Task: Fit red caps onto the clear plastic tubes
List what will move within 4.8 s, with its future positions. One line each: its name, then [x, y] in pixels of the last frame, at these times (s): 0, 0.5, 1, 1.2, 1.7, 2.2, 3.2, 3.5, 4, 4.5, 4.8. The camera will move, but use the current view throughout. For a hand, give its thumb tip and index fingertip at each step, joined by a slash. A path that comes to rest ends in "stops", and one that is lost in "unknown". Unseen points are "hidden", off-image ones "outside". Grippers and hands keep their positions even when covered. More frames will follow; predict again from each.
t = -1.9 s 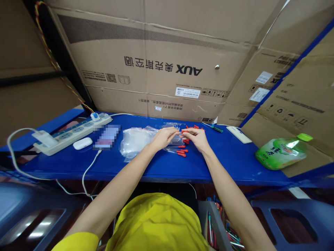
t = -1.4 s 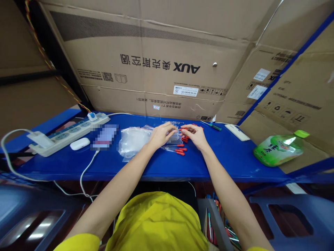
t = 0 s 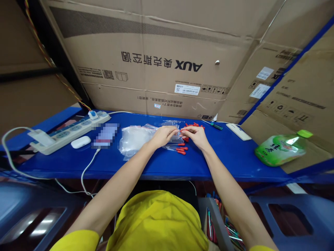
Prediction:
red cap: [182, 131] [181, 132] [181, 142] [181, 144] [183, 146] stops
clear plastic tube: [175, 131] [174, 132] [171, 142] [170, 144] [172, 145] [172, 145] [172, 145] hidden hidden hidden hidden
red cap: hidden hidden hidden hidden [185, 131] [184, 138] [183, 132] [181, 130] stops
left hand: [179, 131]/[176, 137] [178, 132]/[176, 134] [175, 137]/[174, 138] [174, 140]/[173, 139] [170, 142]/[170, 141] [170, 142]/[172, 142] [174, 130]/[175, 132] [176, 130]/[177, 133] [178, 131]/[179, 135] stops
right hand: [182, 132]/[181, 131] [182, 134]/[181, 130] [178, 142]/[180, 142] [178, 145]/[180, 144] [184, 133]/[186, 136] [183, 140]/[187, 140] [185, 133]/[185, 132] [182, 132]/[180, 131] [180, 131]/[180, 131] stops

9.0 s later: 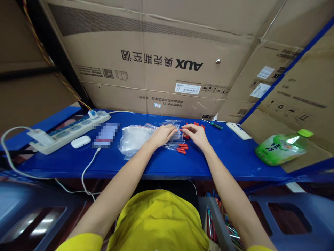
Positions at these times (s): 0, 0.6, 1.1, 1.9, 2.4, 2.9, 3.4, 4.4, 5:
red cap: [182, 130] [181, 130] [181, 131] [181, 131] [181, 131] [183, 130] [188, 126] [194, 126] [182, 142]
clear plastic tube: [176, 130] [175, 130] [175, 131] [174, 132] [175, 131] [176, 130] [181, 130] [184, 131] [173, 142]
left hand: [177, 131]/[177, 133] [177, 131]/[178, 133] [178, 132]/[179, 135] [179, 133]/[179, 136] [179, 132]/[180, 133] [176, 131]/[177, 133] [179, 136]/[179, 134] [177, 139]/[175, 139] [175, 128]/[175, 128]
right hand: [182, 131]/[181, 128] [181, 132]/[182, 130] [181, 132]/[182, 131] [180, 133]/[180, 132] [181, 132]/[181, 130] [182, 132]/[182, 130] [188, 126]/[189, 127] [193, 126]/[194, 128] [180, 143]/[182, 142]

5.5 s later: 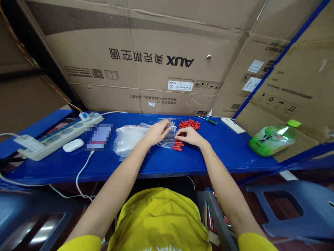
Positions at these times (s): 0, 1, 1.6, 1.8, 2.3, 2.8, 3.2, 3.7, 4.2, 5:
right hand: [175, 138]/[176, 140] [182, 131]/[182, 132] [183, 130]/[182, 129] [181, 129]/[180, 128] [176, 128]/[178, 129] [176, 129]/[177, 130] [176, 130]/[177, 131] [175, 130]/[176, 132] [176, 128]/[176, 127] [176, 131]/[175, 129]

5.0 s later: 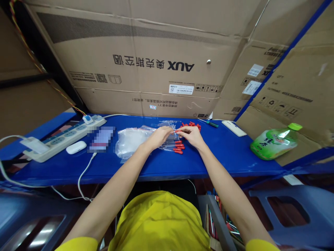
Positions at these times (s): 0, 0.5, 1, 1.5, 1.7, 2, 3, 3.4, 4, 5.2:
red cap: [177, 131] [176, 131] [176, 130] [177, 130] [177, 131] [177, 130] [178, 131] [178, 139] stops
clear plastic tube: [171, 131] [171, 132] [170, 132] [171, 131] [171, 131] [171, 131] [172, 133] [170, 140] stops
left hand: [174, 132]/[174, 136] [175, 133]/[175, 136] [173, 131]/[174, 132] [173, 131]/[174, 133] [173, 131]/[175, 133] [174, 131]/[175, 133] [174, 135]/[176, 135] [172, 139]/[172, 140] [171, 140]/[171, 140] [174, 143]/[171, 144]
right hand: [177, 133]/[176, 132] [176, 135]/[175, 132] [177, 132]/[176, 130] [178, 131]/[178, 129] [178, 132]/[178, 130] [178, 132]/[179, 131] [177, 134]/[178, 132] [178, 140]/[177, 140] [177, 143]/[178, 139] [179, 143]/[180, 142]

